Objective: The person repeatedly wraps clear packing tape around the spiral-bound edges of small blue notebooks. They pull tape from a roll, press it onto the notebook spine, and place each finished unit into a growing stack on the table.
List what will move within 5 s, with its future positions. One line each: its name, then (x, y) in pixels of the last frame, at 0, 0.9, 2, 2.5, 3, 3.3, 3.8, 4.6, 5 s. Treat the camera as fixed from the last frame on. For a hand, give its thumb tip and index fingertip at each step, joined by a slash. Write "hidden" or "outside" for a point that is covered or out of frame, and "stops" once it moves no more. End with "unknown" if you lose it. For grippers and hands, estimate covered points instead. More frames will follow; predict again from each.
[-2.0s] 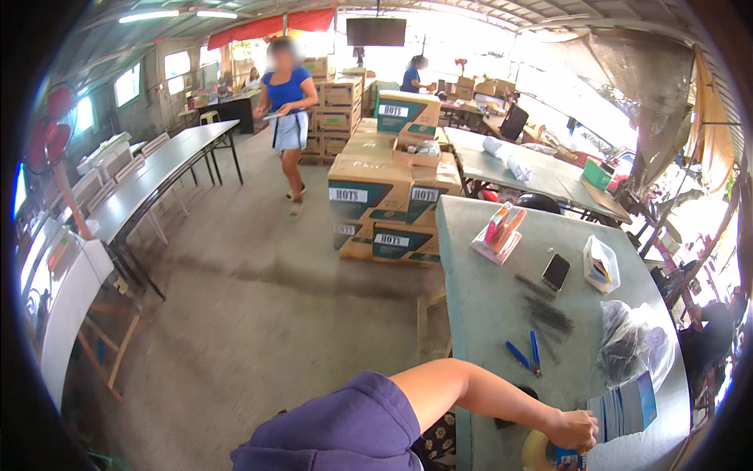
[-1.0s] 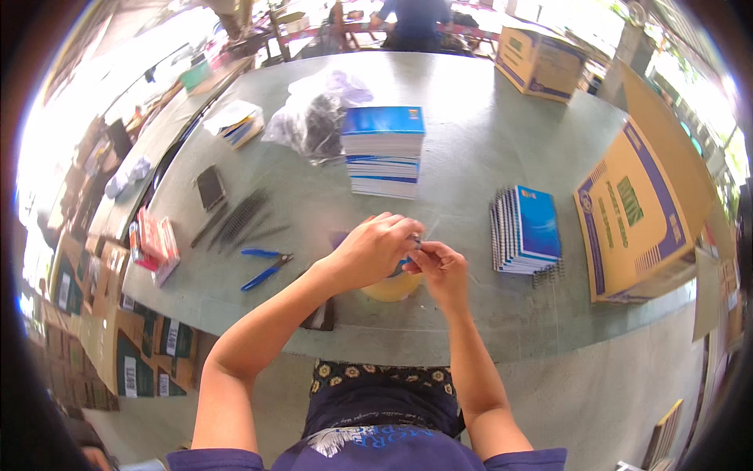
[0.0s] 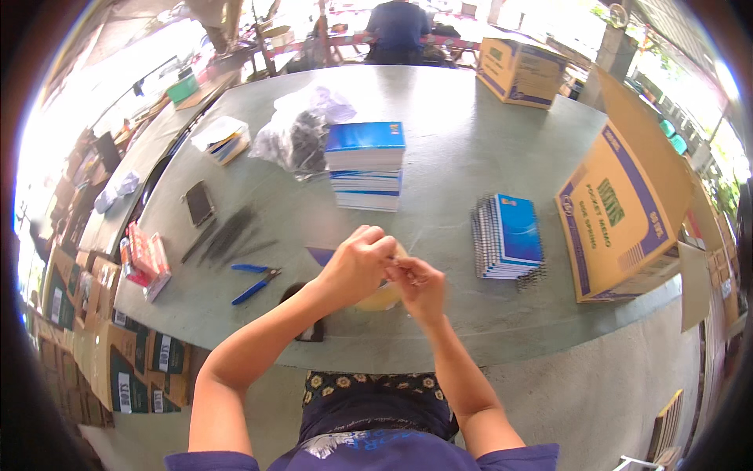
small blue notebook: (355, 261) (517, 226) stops
small blue notebook: (365, 137) (365, 137) (386, 179) (383, 235) (376, 237) (369, 244) (367, 252) stops
left hand: (387, 263)/(389, 253) (393, 261)/(397, 242) (371, 195)/(365, 188) (254, 255)/(248, 256) (238, 243)/(232, 231) (275, 229)/(273, 220) (337, 245)/(342, 240) (321, 246)/(320, 240) (326, 255)/(318, 245)
right hand: (391, 266)/(390, 261) (502, 266)/(509, 245) (398, 196)/(406, 170) (391, 226)/(395, 220) (385, 223)/(386, 217) (371, 231)/(369, 221) (368, 242)/(366, 236) (350, 250)/(344, 245) (333, 249)/(336, 241)

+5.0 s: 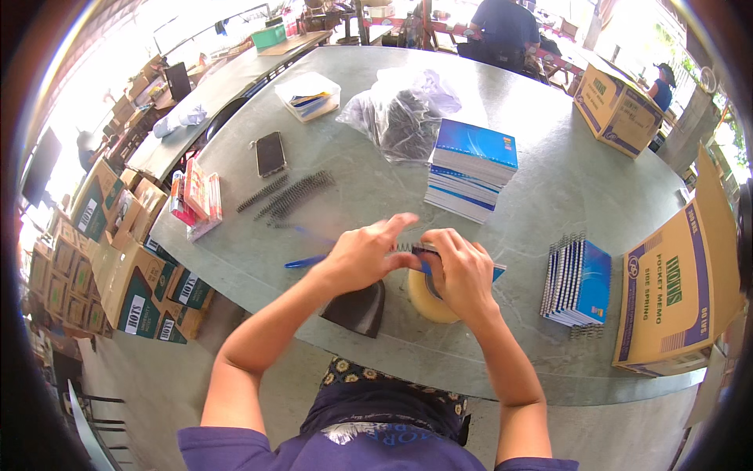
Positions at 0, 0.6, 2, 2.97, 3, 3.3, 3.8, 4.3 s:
blue-handled cutting pliers: (309, 254) (309, 254) (327, 252) (399, 254) (400, 254) (406, 250) (322, 262) (301, 253)
black rubber pad: (355, 307) (363, 310) (358, 304) (358, 304) (358, 304) (358, 304) (358, 304) (384, 270)
black spiral binding coil: (398, 247) (383, 246) (392, 226) (397, 229) (397, 229) (410, 237) (388, 236) (420, 243)
left hand: (412, 253)/(405, 239) (376, 292)/(372, 271) (325, 278)/(339, 240) (386, 270)/(380, 246) (388, 269)/(381, 245) (385, 265)/(384, 241) (333, 283)/(318, 259) (383, 257)/(383, 232)
right hand: (423, 251)/(427, 242) (444, 260)/(452, 243) (427, 249)/(437, 242) (431, 250)/(438, 243) (431, 250)/(437, 244) (432, 253)/(439, 246) (454, 258)/(463, 240) (463, 271)/(465, 257)

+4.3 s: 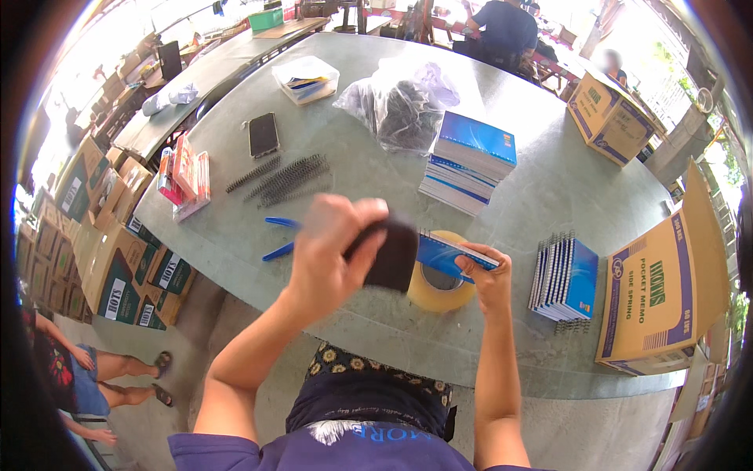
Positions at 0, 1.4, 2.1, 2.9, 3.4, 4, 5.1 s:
small blue notebook: (451, 257) (456, 262) (447, 261) (457, 286) (444, 265) (440, 260) (582, 272)
black rubber pad: (385, 254) (439, 292) (364, 290) stops
black spiral binding coil: (414, 231) (406, 233) (437, 245) hidden hidden hidden hidden
left hand: (382, 242)/(384, 216) (445, 275)/(466, 258) (403, 263)/(408, 245) (461, 276)/(464, 262) (465, 282)/(472, 258) (470, 284)/(479, 276) (444, 300)/(453, 276)
right hand: (456, 261)/(458, 247) (444, 277)/(441, 256) (456, 269)/(459, 242) (476, 282)/(478, 267) (463, 280)/(468, 275) (465, 283)/(469, 278) (593, 278)/(597, 266)

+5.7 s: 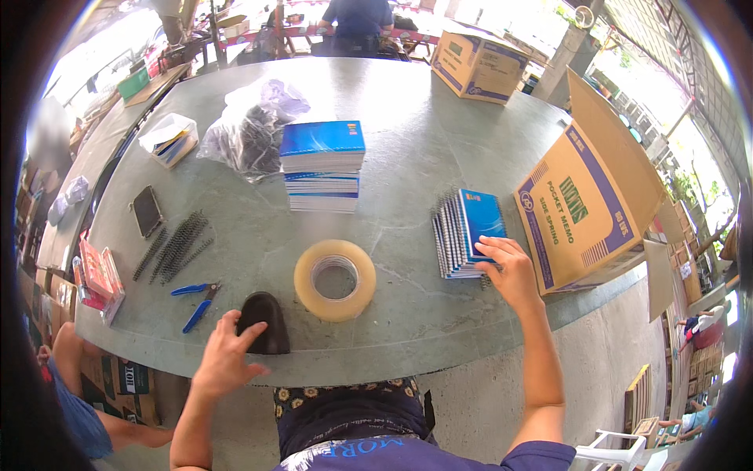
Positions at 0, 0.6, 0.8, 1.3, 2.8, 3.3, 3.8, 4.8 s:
small blue notebook: (322, 138) (325, 135) (320, 142) (327, 268) (317, 286) (331, 285) (341, 273) (326, 274)
black rubber pad: (264, 324) (258, 257) (258, 257) (258, 257) (258, 257) (258, 257) (225, 209) (276, 300)
black spiral binding coil: hidden hidden hidden hidden (272, 282) (263, 281) (266, 272) (251, 260)
left hand: (265, 367)/(263, 335) (241, 301)/(232, 292) (196, 278)/(194, 273) (198, 242)/(196, 234) (284, 273)/(271, 260) (274, 281)/(263, 262) (223, 191)/(210, 172) (272, 294)/(270, 279)
right hand: (477, 267)/(481, 246) (326, 159)/(320, 144) (331, 156)/(326, 148) (340, 257)/(334, 251) (315, 278)/(302, 271) (300, 282)/(300, 266) (363, 266)/(368, 246) (328, 279)/(325, 266)

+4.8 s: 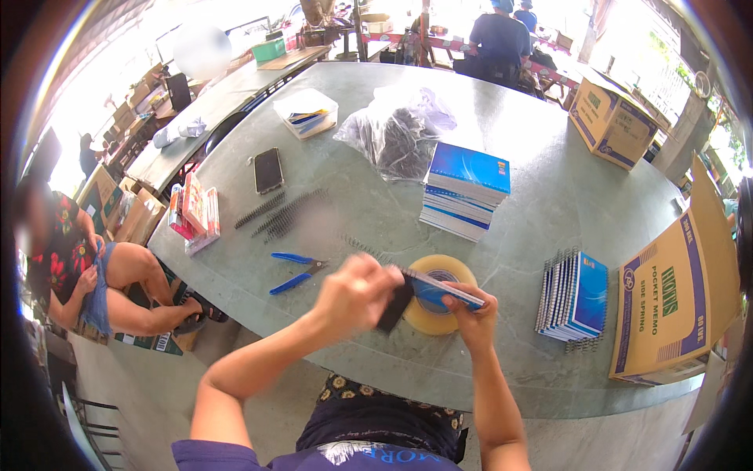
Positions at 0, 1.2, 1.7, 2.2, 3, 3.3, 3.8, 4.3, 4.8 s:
small blue notebook: (442, 293) (439, 292) (430, 295) (435, 292) (436, 293) (444, 296) (446, 299) (423, 292) (434, 294)
black rubber pad: (392, 301) (381, 350) (381, 350) (381, 350) (395, 326) (409, 321) (423, 325) (395, 358) (380, 338)
black spiral binding coil: (374, 254) hidden hidden (372, 259) (367, 261) (383, 273) (398, 268) (421, 285) (439, 288)
left hand: (386, 293)/(392, 280) (408, 285)/(413, 265) (393, 284)/(392, 275) (409, 322)/(390, 305) (396, 316)/(406, 305) (402, 299)/(409, 289) (421, 299)/(429, 283) (407, 339)/(413, 323) (435, 291)/(440, 269)
right hand: (442, 298)/(442, 285) (449, 299)/(452, 282) (436, 304)/(436, 287) (440, 301)/(444, 286) (442, 296)/(442, 287) (440, 294)/(441, 285) (441, 308)/(437, 287) (432, 310)/(430, 283) (452, 300)/(453, 283)

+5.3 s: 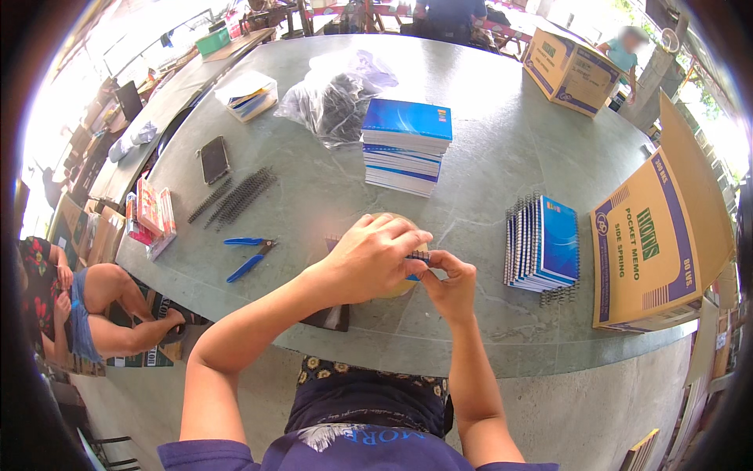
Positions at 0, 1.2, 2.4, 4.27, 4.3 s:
small blue notebook: (382, 257) (566, 245) (549, 245) stops
small blue notebook: (407, 119) (407, 119) (407, 119) (369, 253) (368, 253)
black rubber pad: (328, 312) (328, 312) (312, 236) (297, 215) (297, 215)
left hand: (420, 267)/(419, 246) (394, 230)/(399, 194) (300, 231)/(298, 203) (330, 251)/(331, 234) (331, 251)/(332, 234)
right hand: (415, 267)/(418, 257) (540, 248)/(546, 219) (520, 205)/(521, 181) (368, 246)/(356, 233) (369, 247)/(356, 234)

